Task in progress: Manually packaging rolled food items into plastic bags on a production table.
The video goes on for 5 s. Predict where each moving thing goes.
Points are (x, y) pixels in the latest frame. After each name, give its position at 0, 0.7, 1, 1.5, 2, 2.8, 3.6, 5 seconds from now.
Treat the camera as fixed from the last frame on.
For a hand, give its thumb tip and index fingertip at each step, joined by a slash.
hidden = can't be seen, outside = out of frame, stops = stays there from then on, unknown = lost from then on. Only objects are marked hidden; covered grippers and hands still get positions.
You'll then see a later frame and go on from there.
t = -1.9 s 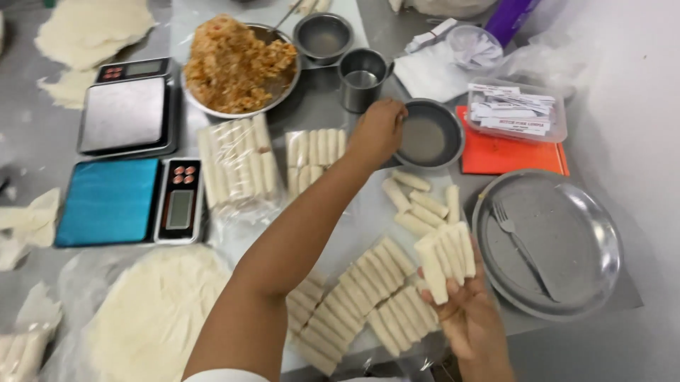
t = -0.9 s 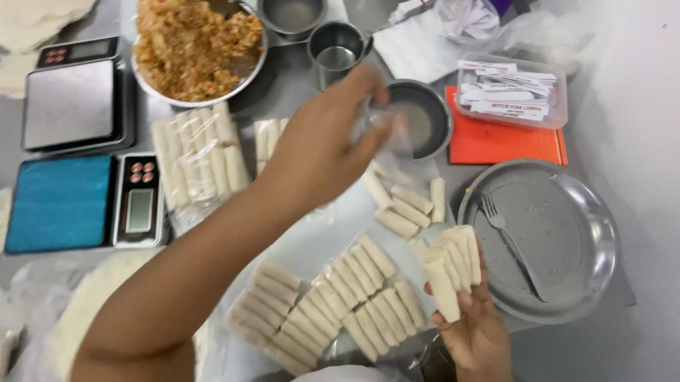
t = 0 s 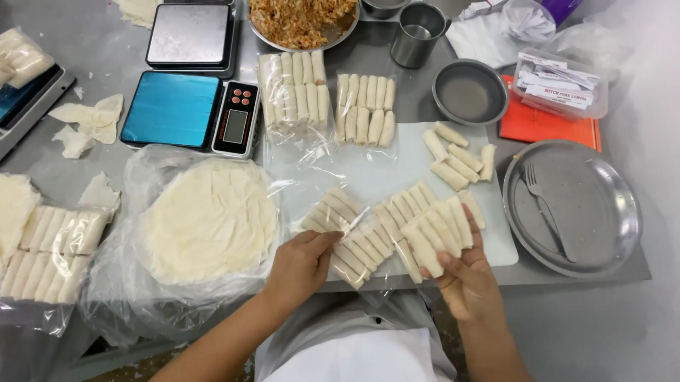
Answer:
bunch of spring rolls: (438, 236) (384, 246) (375, 235) (389, 215) (397, 235) (297, 242) (354, 269) (325, 213)
clear plastic bag: (314, 202) (325, 207) (334, 214) (400, 237) (410, 256) (310, 240) (373, 269) (350, 237)
small bunch of spring rolls: (452, 163) (452, 163) (452, 163) (452, 163) (452, 163) (452, 163) (452, 163) (424, 189)
single spring roll: (472, 209) (471, 208) (471, 208) (471, 208) (471, 208) (436, 238) (362, 236) hidden
left hand: (329, 245)/(340, 234) (352, 268)/(366, 227) (369, 276)/(394, 240) (416, 311)/(446, 294) (364, 230)/(385, 215) (264, 222)/(296, 204) (331, 232)/(367, 236) (432, 184)/(434, 158)
right hand: (440, 256)/(463, 206) (375, 267)/(391, 222) (383, 262)/(399, 218) (385, 237)/(430, 193) (399, 261)/(433, 210) (432, 246)/(444, 224) (396, 272)/(394, 251) (454, 183)/(443, 164)

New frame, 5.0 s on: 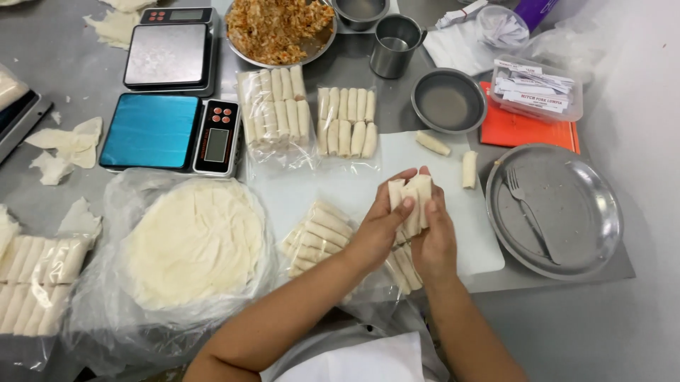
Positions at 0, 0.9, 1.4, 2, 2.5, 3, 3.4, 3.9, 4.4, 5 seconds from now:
bunch of spring rolls: (324, 233) (324, 233) (324, 233) (324, 233) (324, 233) (324, 233) (324, 233) (320, 235) (333, 220) (334, 225)
clear plastic bag: (335, 250) (335, 250) (335, 250) (335, 250) (335, 250) (335, 250) (335, 250) (338, 273) (347, 251) (353, 256)
small bunch of spring rolls: (410, 204) (384, 213) (360, 206) (374, 218) (364, 221) (365, 220) (371, 231) (479, 214) (467, 262) (404, 299)
single spring roll: (432, 143) (432, 143) (431, 143) (404, 218) (391, 219) (392, 215) (394, 230) hidden hidden hidden
single spring roll: (469, 169) (469, 169) (469, 169) (469, 169) (469, 169) (409, 203) (411, 227) hidden hidden hidden
left hand: (417, 199)/(418, 173) (396, 212)/(385, 192) (363, 195)/(360, 176) (386, 215)/(375, 182) (385, 220)/(361, 185) (383, 221)/(360, 186) (388, 235)/(368, 195) (341, 267)/(347, 230) (372, 298)/(372, 298) (367, 302)/(371, 300)
right hand: (439, 196)/(428, 177) (409, 215)/(417, 190) (433, 156)/(441, 147) (411, 223)/(419, 202) (412, 212)/(407, 197) (411, 212)/(427, 192) (415, 243)/(424, 210) (468, 239)/(502, 202) (471, 296)/(492, 233) (412, 332)/(414, 274)

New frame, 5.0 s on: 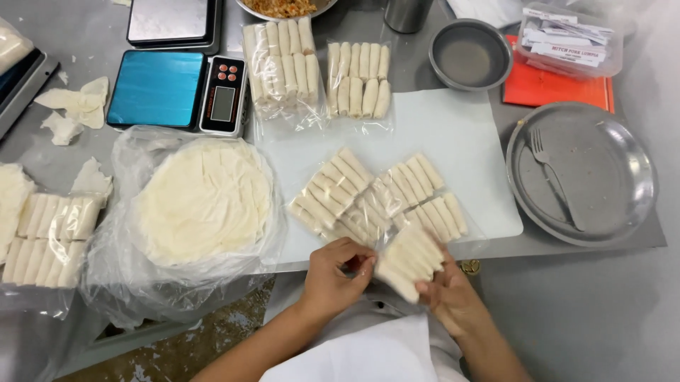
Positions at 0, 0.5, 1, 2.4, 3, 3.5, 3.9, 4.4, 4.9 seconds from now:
bunch of spring rolls: (339, 183) (347, 191) (334, 183) (315, 189) (318, 260) (315, 265) (332, 251) (339, 241) (332, 236)
clear plastic bag: (356, 207) (363, 215) (351, 205) (337, 208) (345, 254) (344, 259) (356, 259) (358, 251) (353, 239)
small bunch of spring rolls: (410, 261) (402, 250) (368, 216) (353, 219) (369, 250) (366, 256) (383, 267) (384, 260) (384, 241)
left hand: (371, 260)/(376, 259) (387, 277)/(388, 279) (371, 263)/(378, 253) (354, 298)/(374, 303) (277, 236)/(344, 213) (273, 231)/(348, 219) (308, 220)/(368, 230) (320, 221)/(368, 228) (301, 219)/(359, 219)
right hand: (417, 292)/(421, 237) (402, 278)/(417, 235) (378, 247)/(395, 219) (366, 247)/(368, 267) (430, 277)/(412, 206) (421, 276)/(422, 233) (374, 327)/(354, 273) (368, 316)/(359, 262) (403, 301)/(408, 220)

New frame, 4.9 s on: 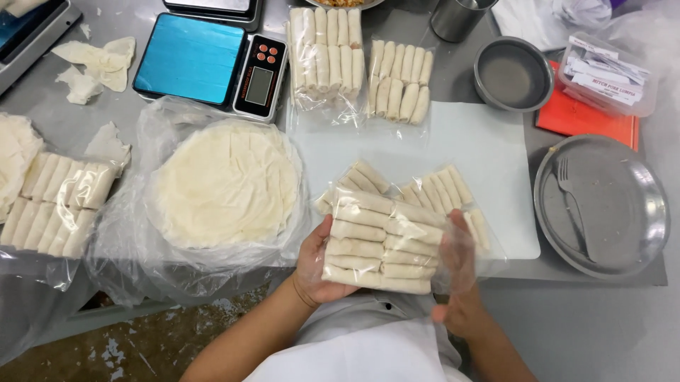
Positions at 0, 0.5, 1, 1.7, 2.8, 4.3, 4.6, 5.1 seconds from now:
bunch of spring rolls: (357, 238) (355, 247) (385, 245) (367, 253) (371, 275) (386, 231) (394, 234) (385, 253)
clear plastic bag: (387, 244) (387, 253) (406, 275) (391, 263) (403, 282) (418, 240) (422, 243) (420, 265)
small bunch of spring rolls: (412, 249) (413, 256) (420, 294) (413, 276) (426, 288) (430, 254) (432, 258) (436, 276)
left hand: (330, 216)/(386, 224) (318, 217)/(387, 217) (371, 244)/(423, 282) (349, 233)/(391, 214) (347, 236)/(399, 256) (383, 192)/(414, 190) (388, 202)/(411, 192) (372, 212)/(419, 219)
right hand: (439, 314)/(451, 234) (471, 232)/(453, 244) (446, 327)/(439, 292) (416, 327)/(411, 260) (455, 370)/(438, 304) (410, 293)/(396, 231) (412, 295)/(397, 236) (407, 320)/(401, 263)

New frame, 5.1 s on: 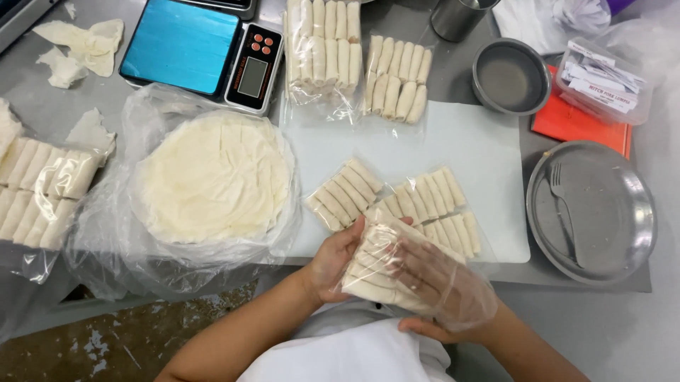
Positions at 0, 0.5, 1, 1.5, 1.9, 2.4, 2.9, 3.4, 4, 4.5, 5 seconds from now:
bunch of spring rolls: (377, 257) (385, 271) (380, 265) (372, 262) (379, 259) (359, 237) (353, 207) (406, 213) (489, 191) (507, 160) (506, 138)
clear plastic bag: (412, 271) (417, 275) (408, 268) (406, 267) (404, 263) (383, 239) (379, 218) (436, 205) (531, 184) (546, 157) (529, 138)
small bunch of spring rolls: (427, 282) (431, 280) (425, 273) (419, 271) (423, 265) (403, 250) (385, 231) (458, 197) (555, 181) (573, 156) (507, 192)
clear bag of spring rolls: (346, 198) (346, 198) (346, 198) (346, 198) (346, 198) (346, 198) (355, 207) (363, 216) (333, 193) stops
clear bag of spring rolls: (436, 211) (436, 211) (436, 211) (436, 211) (436, 211) (436, 211) (436, 211) (436, 211) (436, 211) (438, 203) (429, 171)
left hand: (366, 216)/(412, 224) (371, 230)/(412, 225) (362, 223)/(389, 230) (355, 221)/(407, 223) (356, 221)/(400, 214) (342, 200)/(363, 181) (340, 208)/(344, 175) (353, 210)/(356, 176) (326, 255)/(367, 228) (438, 272)/(479, 248) (369, 197)/(384, 194)
right hand: (397, 325)/(392, 268) (429, 319)/(425, 272) (408, 298)/(420, 252) (403, 305)/(402, 261) (407, 295)/(417, 250) (396, 278)/(389, 228) (393, 256)/(385, 223) (492, 191)/(490, 201) (600, 153)/(592, 173) (618, 127)/(606, 141) (536, 155)/(524, 155)

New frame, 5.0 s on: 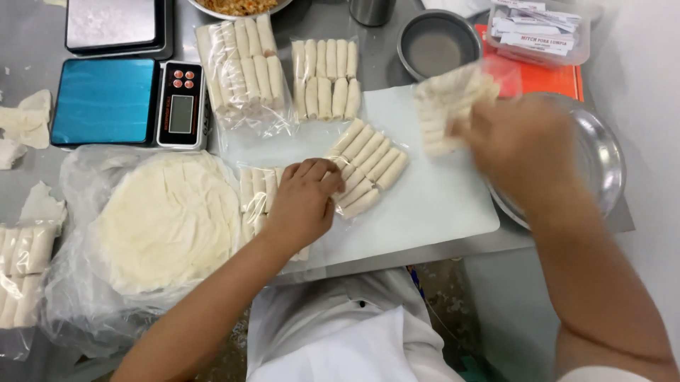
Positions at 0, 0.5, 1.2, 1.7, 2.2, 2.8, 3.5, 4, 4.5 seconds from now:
bunch of spring rolls: (446, 111) (423, 159) (439, 178) stops
clear plastic bag: (461, 108) (421, 185) (446, 200) (452, 210) (450, 203) (449, 213) (449, 210) stops
small bunch of spring rolls: (455, 167) (418, 203) (456, 216) (455, 222) stops
left hand: (324, 202)/(339, 195) (402, 248)/(405, 212) (448, 258)/(449, 259) (394, 193)/(411, 171) (462, 266)/(463, 261) (405, 179)/(434, 149) (413, 175)/(440, 153) (402, 184)/(420, 169) (396, 186)/(417, 169)
right hand: (470, 125)/(459, 127) (437, 233)/(456, 225) (475, 238)/(482, 246) (423, 298)/(449, 265) (425, 280)/(443, 235) (403, 266)/(407, 196) (410, 255)/(415, 204) (411, 256)/(423, 211) (403, 270)/(420, 215)

